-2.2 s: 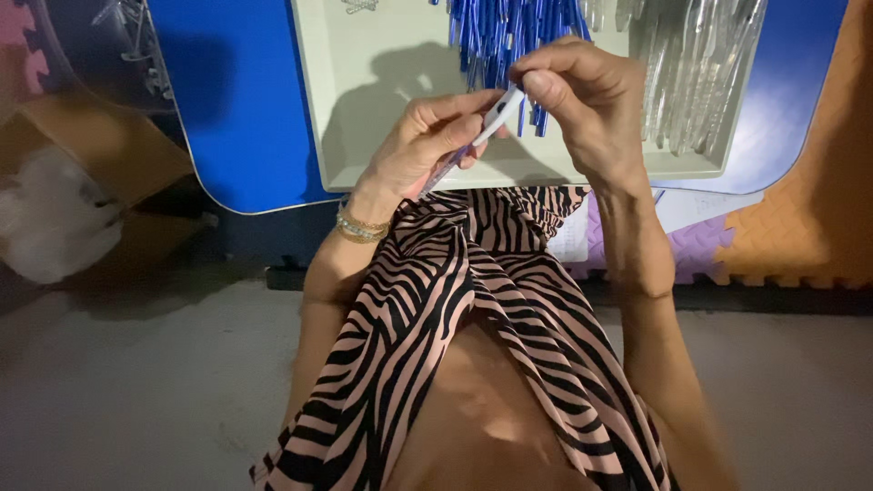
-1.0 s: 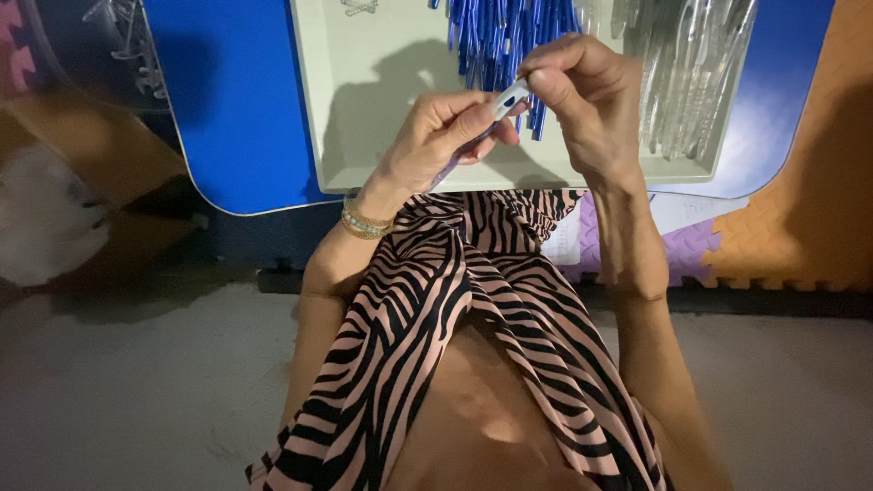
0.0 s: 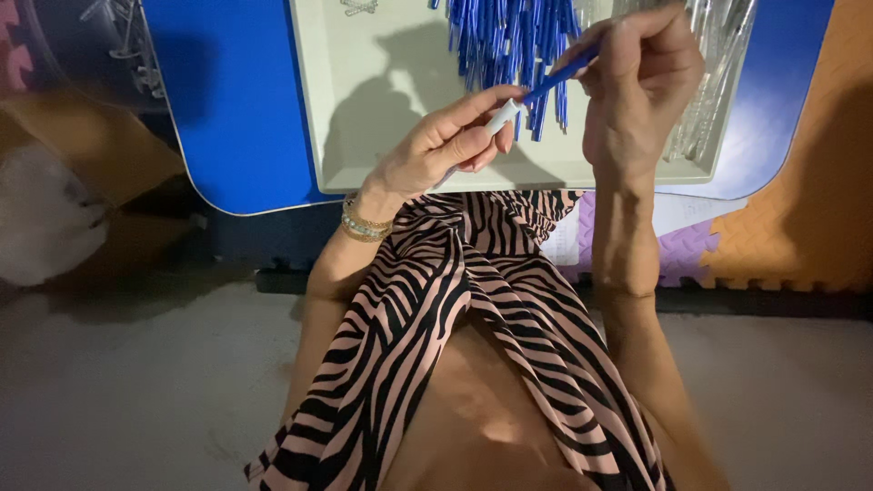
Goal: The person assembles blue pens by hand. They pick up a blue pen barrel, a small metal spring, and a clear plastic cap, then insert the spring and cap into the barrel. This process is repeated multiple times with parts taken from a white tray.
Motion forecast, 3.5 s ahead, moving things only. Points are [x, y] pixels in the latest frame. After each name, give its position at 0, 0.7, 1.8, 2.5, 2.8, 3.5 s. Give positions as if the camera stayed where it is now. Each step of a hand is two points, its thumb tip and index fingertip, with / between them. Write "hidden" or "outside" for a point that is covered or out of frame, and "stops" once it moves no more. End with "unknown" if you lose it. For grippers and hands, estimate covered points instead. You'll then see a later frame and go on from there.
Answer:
blue pen plunger tube: [563, 72] [541, 87] [545, 104] [542, 106] [544, 105] [536, 105]
left hand: [488, 133]/[520, 92] [478, 136]/[513, 97] [484, 149]/[520, 112] [486, 149]/[515, 107] [487, 149]/[511, 114] [478, 144]/[506, 113]
right hand: [618, 22]/[612, 41] [577, 41]/[588, 48] [548, 91]/[569, 78] [546, 94]/[559, 81] [549, 90]/[572, 77] [545, 90]/[563, 76]

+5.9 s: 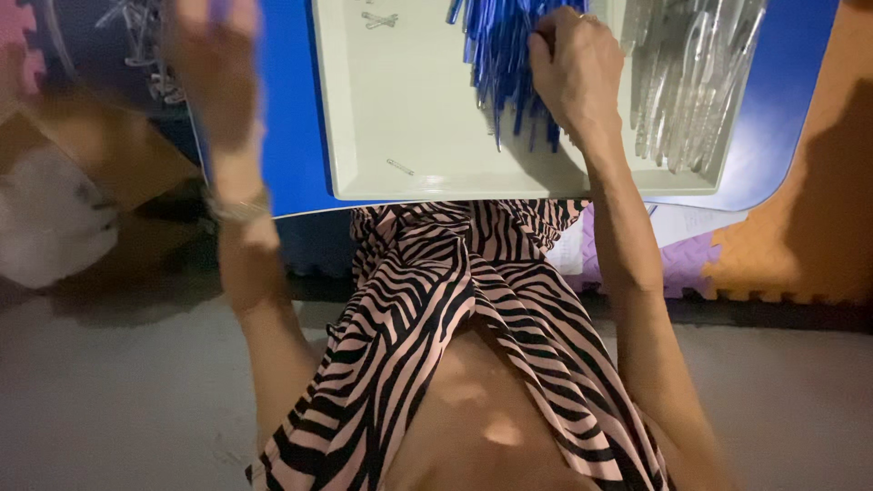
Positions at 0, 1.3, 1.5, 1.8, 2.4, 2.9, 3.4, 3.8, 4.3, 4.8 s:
thin blue ink refill: hidden [355, 70] [393, 75] [408, 80] [403, 82] [415, 94] [413, 79] [396, 0] [428, 11] [426, 28]
small metal spring: [400, 166] [474, 105] [477, 115] [485, 125] [492, 130] [482, 128] [476, 109] [454, 37] [480, 50] hidden
clear pen barrel with white clip: hidden hidden hidden hidden hidden hidden hidden [605, 12] [530, 100] [520, 109]
right hand: [542, 36]/[543, 34] [490, 107]/[483, 108] [488, 120]/[489, 119] [490, 127]/[492, 127] [497, 133]/[499, 134] [478, 137]/[497, 126] [641, 7]/outside [623, 48]/[616, 29] [543, 112]/[536, 87] [530, 126]/[521, 100]

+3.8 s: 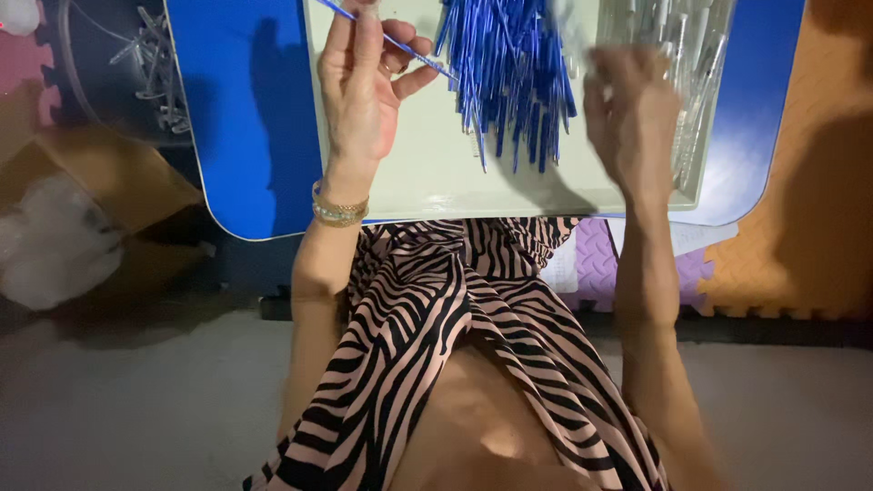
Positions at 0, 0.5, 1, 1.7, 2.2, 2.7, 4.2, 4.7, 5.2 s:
thin blue ink refill: [386, 37] [415, 46] [413, 60] [457, 54] hidden hidden hidden hidden hidden
small metal spring: [439, 68] [462, 79] hidden hidden hidden hidden hidden hidden hidden
clear pen barrel with white clip: [581, 44] [515, 123] [506, 131] [467, 107] [452, 130] [471, 146] [479, 159] stops
blue pen plunger tube: hidden hidden hidden hidden [548, 78] [573, 69] [546, 109] [536, 114] [522, 115]
left hand: [374, 24]/[387, 2] [403, 28]/[419, 10] [405, 46]/[416, 7] [459, 100]/[465, 44] [462, 109]/[476, 72] [480, 123]/[499, 89] [494, 156]/[509, 118] [490, 162]/[505, 121] [483, 154]/[503, 123]
right hand: [599, 75]/[592, 58] [527, 134]/[519, 111] [516, 147]/[506, 123] [476, 147]/[474, 124] [548, 87]/[561, 72] [551, 96]/[571, 71] [512, 134]/[520, 120] [542, 106]/[548, 91] [523, 114]/[530, 97]

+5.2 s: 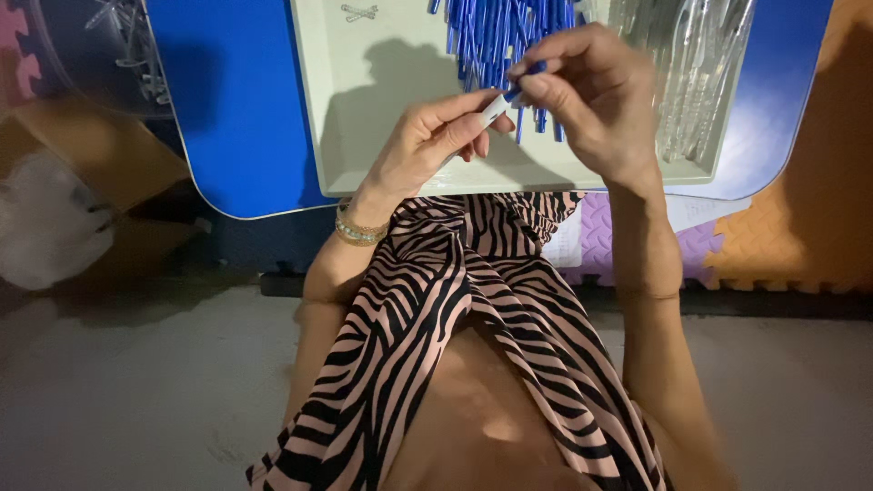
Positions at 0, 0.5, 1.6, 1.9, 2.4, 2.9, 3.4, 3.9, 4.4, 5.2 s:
clear pen barrel with white clip: [473, 131] [461, 138] [480, 114] [480, 108] [459, 126] [432, 116] hidden hidden hidden hidden
blue pen plunger tube: [524, 82] [500, 87] hidden hidden [493, 81] [463, 67] hidden hidden hidden hidden
blue pen plunger tube: hidden hidden hidden hidden hidden hidden hidden [585, 46] [483, 113] [483, 131]
left hand: [482, 126]/[503, 91] [473, 119]/[496, 91] [484, 133]/[492, 97] [471, 112]/[492, 88] [461, 116]/[488, 101] [428, 109]/[448, 100] [194, 43]/[195, 35] [279, 29]/outside [480, 117]/[486, 94] [488, 131]/[485, 93]
right hand: [525, 81]/[533, 61] [511, 93]/[503, 79] [540, 76]/[540, 70] [539, 66]/[536, 52] [502, 89]/[496, 62] [575, 78]/[553, 59] [605, 72]/[610, 59] [603, 66]/[607, 51] [524, 126]/[513, 108] [585, 75]/[585, 77]

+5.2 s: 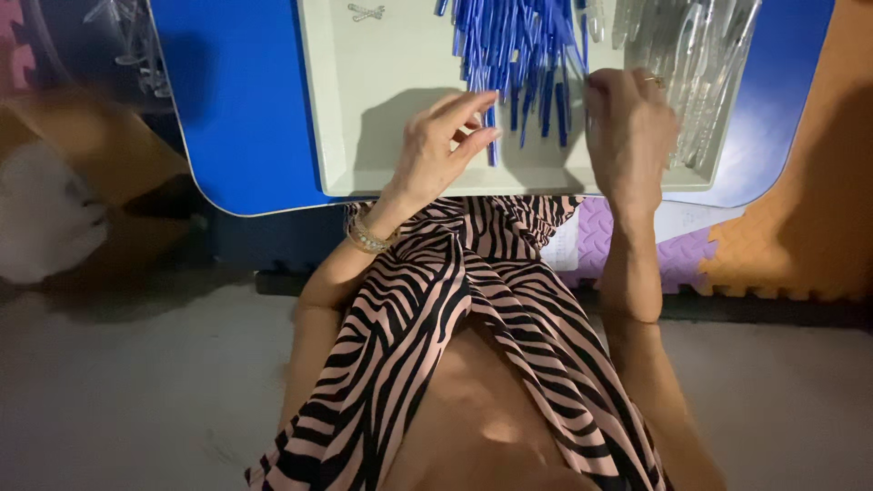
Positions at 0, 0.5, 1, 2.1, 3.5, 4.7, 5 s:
thin blue ink refill: [585, 57] [305, 64] [290, 59] [310, 59] [368, 32] [392, 35] [474, 90]
small metal spring: hidden hidden hidden [389, 77] [429, 65] hidden hidden
clear pen barrel with white clip: hidden hidden hidden hidden hidden [487, 97] [471, 83]
left hand: [496, 135]/[494, 98] [321, 70]/[319, 56] [306, 63]/[305, 50] [324, 62]/[322, 49] [381, 40]/[381, 21] [404, 44]/[408, 24] [471, 84]/[466, 32]

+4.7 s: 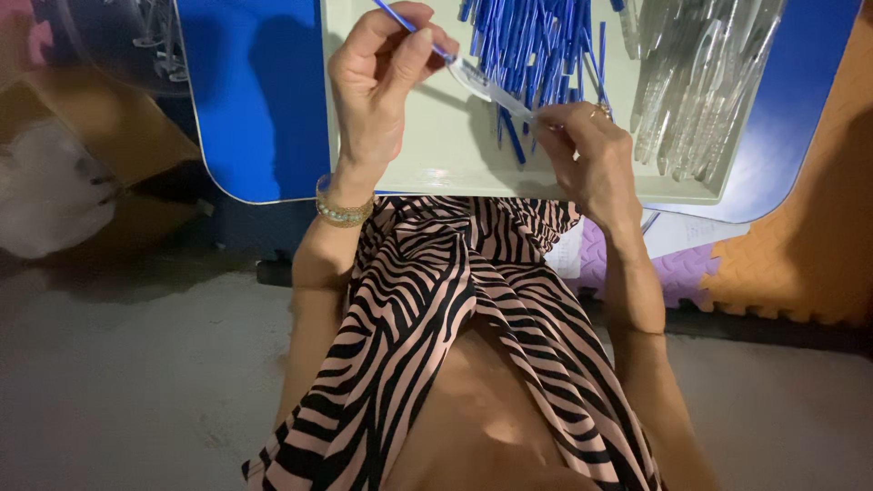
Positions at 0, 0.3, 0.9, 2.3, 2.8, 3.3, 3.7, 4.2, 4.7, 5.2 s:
blue pen plunger tube: [514, 138] [514, 138] [518, 124] [563, 91] [569, 89] [568, 94] [559, 99] [553, 101] hidden hidden
thin blue ink refill: [413, 30] [490, 90] hidden hidden hidden hidden hidden hidden hidden hidden
clear pen barrel with white clip: [502, 98] [488, 83] [468, 93] [475, 100] [486, 119] [491, 128] [491, 133] [495, 137] [490, 128] [496, 134]
left hand: [425, 39]/[430, 20] [488, 84]/[486, 31] [472, 80]/[478, 25] [511, 111]/[511, 98] [510, 126]/[528, 80] [517, 145]/[526, 95] [515, 150]/[522, 98] [511, 154]/[520, 107] [500, 135]/[521, 104] [507, 143]/[532, 106]
right hand: [541, 129]/[540, 118] [514, 124]/[516, 113] [530, 127]/[538, 120] [594, 90]/[584, 82] [591, 81]/[587, 70] [575, 86]/[581, 75] [558, 92]/[579, 80] [543, 103]/[558, 91] [540, 118]/[531, 97] [538, 99]/[542, 100]

